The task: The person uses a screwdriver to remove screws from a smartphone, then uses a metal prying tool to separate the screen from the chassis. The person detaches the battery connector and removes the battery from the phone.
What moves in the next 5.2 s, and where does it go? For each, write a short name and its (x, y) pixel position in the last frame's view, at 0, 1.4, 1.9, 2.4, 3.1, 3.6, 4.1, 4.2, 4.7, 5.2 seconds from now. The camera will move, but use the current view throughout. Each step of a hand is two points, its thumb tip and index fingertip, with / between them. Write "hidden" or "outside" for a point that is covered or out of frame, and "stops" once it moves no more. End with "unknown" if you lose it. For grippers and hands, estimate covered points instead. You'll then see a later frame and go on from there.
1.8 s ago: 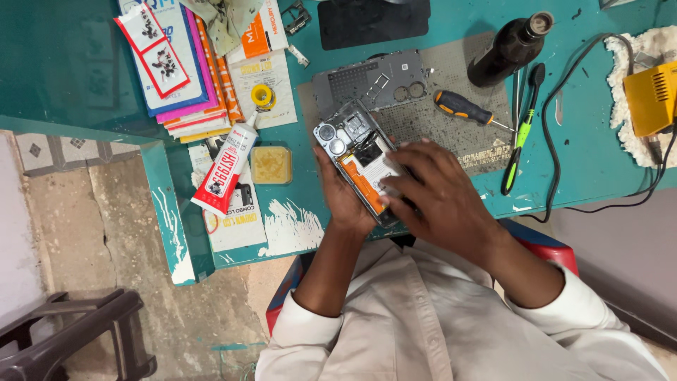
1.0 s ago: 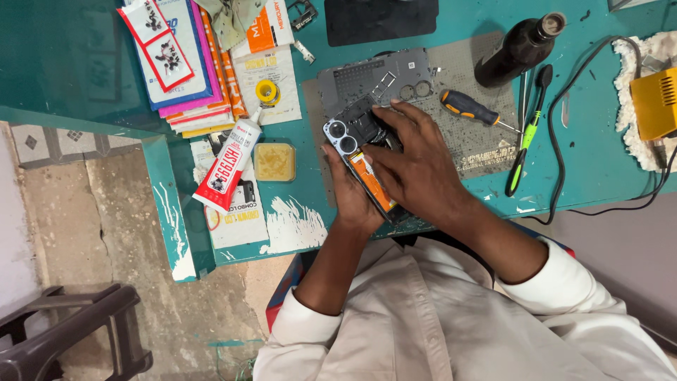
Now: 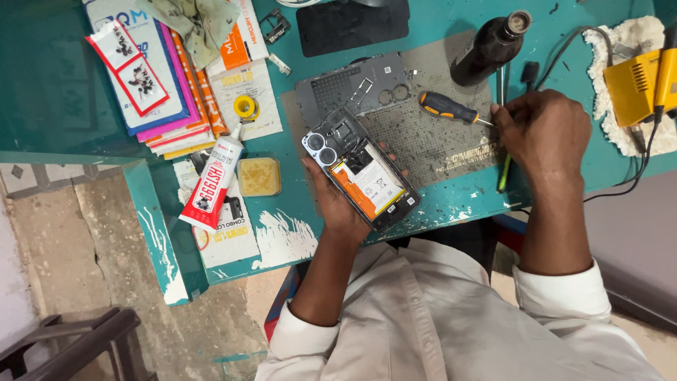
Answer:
phone midframe with camera rings: (361, 169) (365, 163) (368, 167) (366, 166) (369, 167) (366, 166) (367, 168) (367, 169) (366, 163) (397, 144)
metal tweezers: (500, 99) (509, 133) (433, 148) (424, 163) (422, 142) (486, 136) (459, 115) (469, 106) (485, 91) (485, 91)
left hand: (302, 161)/(361, 137) (306, 154)/(377, 135) (311, 158)/(372, 138) (315, 158)/(381, 144) (317, 160)/(375, 142) (308, 159)/(372, 135) (308, 162)/(374, 137) (310, 161)/(372, 137) (311, 159)/(368, 135) (307, 164)/(370, 139)
right hand: (496, 113)/(514, 116) (479, 127)/(486, 117) (417, 159)/(428, 142) (406, 170)/(415, 158) (413, 150)/(420, 136) (475, 140)/(482, 137) (469, 133)/(474, 117) (485, 120)/(488, 111) (380, 233)/(387, 182) (437, 188)/(416, 162)

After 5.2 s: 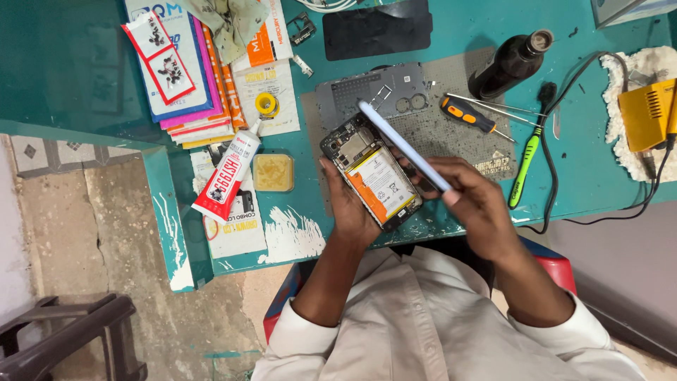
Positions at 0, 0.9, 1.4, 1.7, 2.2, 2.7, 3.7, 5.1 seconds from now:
smartphone body with white and orange battery: (371, 173) (326, 190) (309, 214) (308, 220) (265, 235) (266, 238) (270, 234) (263, 237)
phone midframe with camera rings: (406, 149) (420, 147) (383, 156) (383, 152) (360, 172) (335, 171) (320, 160) (307, 133)
left hand: (317, 163)/(380, 143) (266, 189)/(317, 147) (248, 220)/(294, 171) (248, 228)/(294, 180) (200, 254)/(241, 193) (205, 254)/(248, 197) (209, 248)/(252, 194) (202, 251)/(245, 196)
right hand: (442, 194)/(423, 168) (487, 160)/(446, 177) (421, 149)/(438, 123) (418, 187)/(411, 147) (392, 213)/(400, 188) (352, 229)/(372, 203) (369, 229)/(352, 209) (328, 203)/(319, 186)

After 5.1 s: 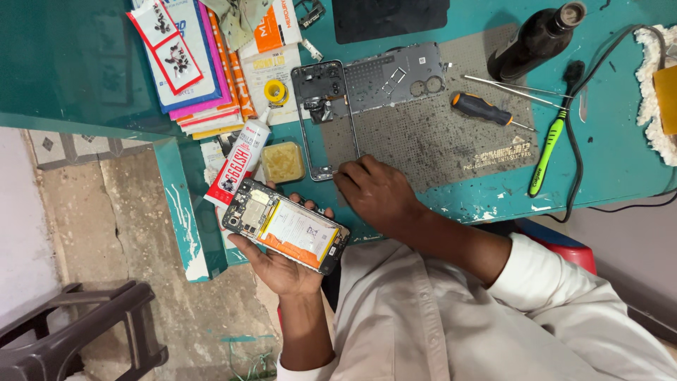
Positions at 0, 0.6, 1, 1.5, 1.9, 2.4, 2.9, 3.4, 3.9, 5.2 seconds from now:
smartphone body with white and orange battery: (286, 226) (289, 226) (299, 217) (412, 170) (418, 162) stops
black and orange screwdriver: (489, 110) (489, 110) (489, 110) (504, 108) (554, 86) (551, 81) stops
left hand: (227, 241)/(267, 185) (231, 238)/(271, 185) (239, 228)/(285, 182) (351, 150)/(420, 122) (359, 141)/(428, 118) (358, 143)/(424, 120) (364, 138)/(430, 129) (363, 139)/(426, 132) (364, 138)/(435, 131) (367, 137)/(435, 136)
right hand: (350, 192)/(340, 175) (359, 186)/(349, 170) (369, 181)/(366, 170) (511, 123)/(512, 109) (575, 104)/(570, 91) (552, 121)/(561, 113) (445, 140)/(450, 130) (429, 138)/(431, 126) (435, 141)/(434, 130) (432, 144)/(430, 132)

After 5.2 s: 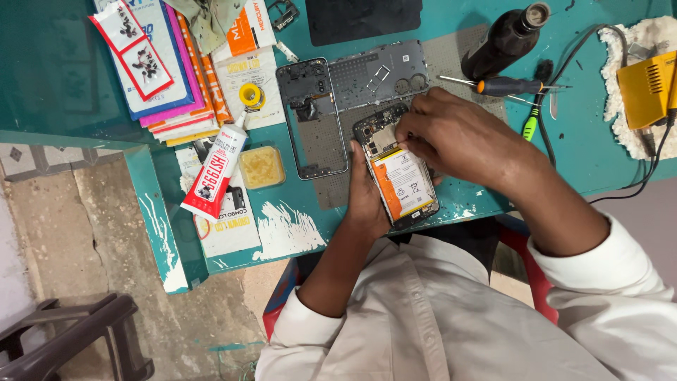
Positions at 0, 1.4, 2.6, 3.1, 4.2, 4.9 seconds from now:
left hand: (347, 142)/(413, 139) (334, 141)/(403, 127) (337, 138)/(404, 127) (336, 141)/(403, 130) (333, 142)/(400, 127) (337, 146)/(402, 136)
right hand: (409, 149)/(407, 137) (437, 216)/(422, 198) (441, 212)/(419, 198) (439, 192)/(430, 180) (437, 198)/(441, 184) (425, 164)/(421, 142)

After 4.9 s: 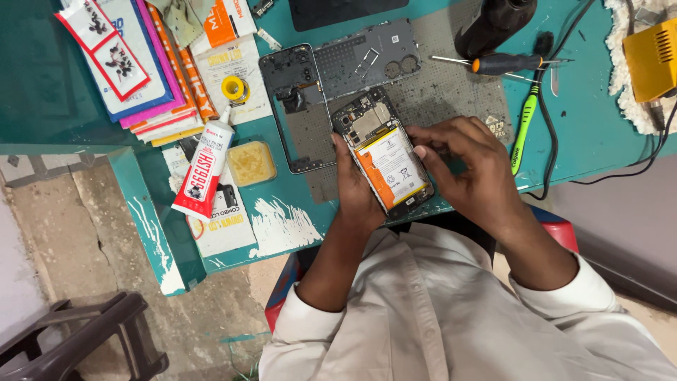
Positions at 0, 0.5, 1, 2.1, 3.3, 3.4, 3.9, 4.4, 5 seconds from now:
smartphone body with white and orange battery: (383, 153) (378, 150) (377, 149) (376, 149) (377, 152) (377, 154) (382, 154) (382, 159) (396, 161)
left hand: (330, 138)/(396, 124) (325, 149)/(389, 122) (329, 145)/(402, 126) (327, 158)/(390, 124) (329, 160)/(394, 130) (329, 161)/(396, 132) (335, 166)/(390, 130) (345, 166)/(382, 111) (354, 133)/(399, 122)
right hand: (419, 153)/(415, 131) (376, 187)/(386, 165) (373, 172)/(382, 167) (379, 177)/(386, 170) (372, 178)/(388, 181) (373, 180)/(388, 181) (371, 185)/(384, 184) (378, 193)/(388, 190) (391, 195)/(408, 189)

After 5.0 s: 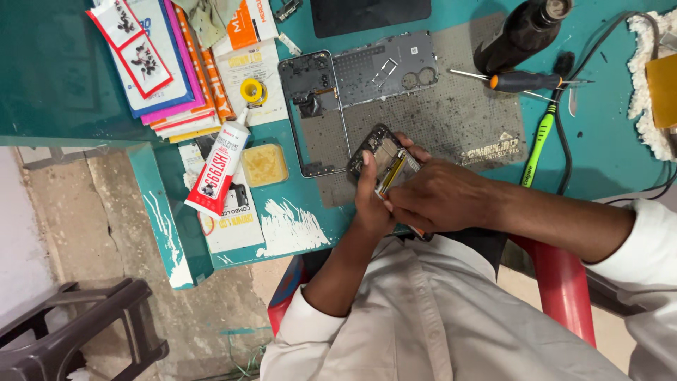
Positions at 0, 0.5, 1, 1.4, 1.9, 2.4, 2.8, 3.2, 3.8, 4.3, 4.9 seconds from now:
smartphone body with white and orange battery: (400, 182) (402, 182) (408, 182) (405, 185) (406, 186) (399, 190) (391, 192) stops
left hand: (361, 152)/(406, 144) (381, 155)/(408, 145) (394, 164)/(415, 146) (391, 168)/(412, 145) (392, 172)/(417, 151) (382, 178)/(405, 152) (369, 181)/(394, 157) (359, 181)/(388, 158) (361, 184)/(388, 157) (360, 183)/(388, 157) (359, 187)/(383, 160)
right hand: (393, 215)/(410, 210) (395, 211)/(420, 210) (399, 211)/(423, 210) (398, 211)/(424, 213) (399, 213)/(425, 213) (414, 216)/(421, 209) (415, 243)/(418, 212) (403, 240)/(410, 221) (411, 231)/(413, 217) (413, 226)/(414, 206) (416, 237)/(415, 226)

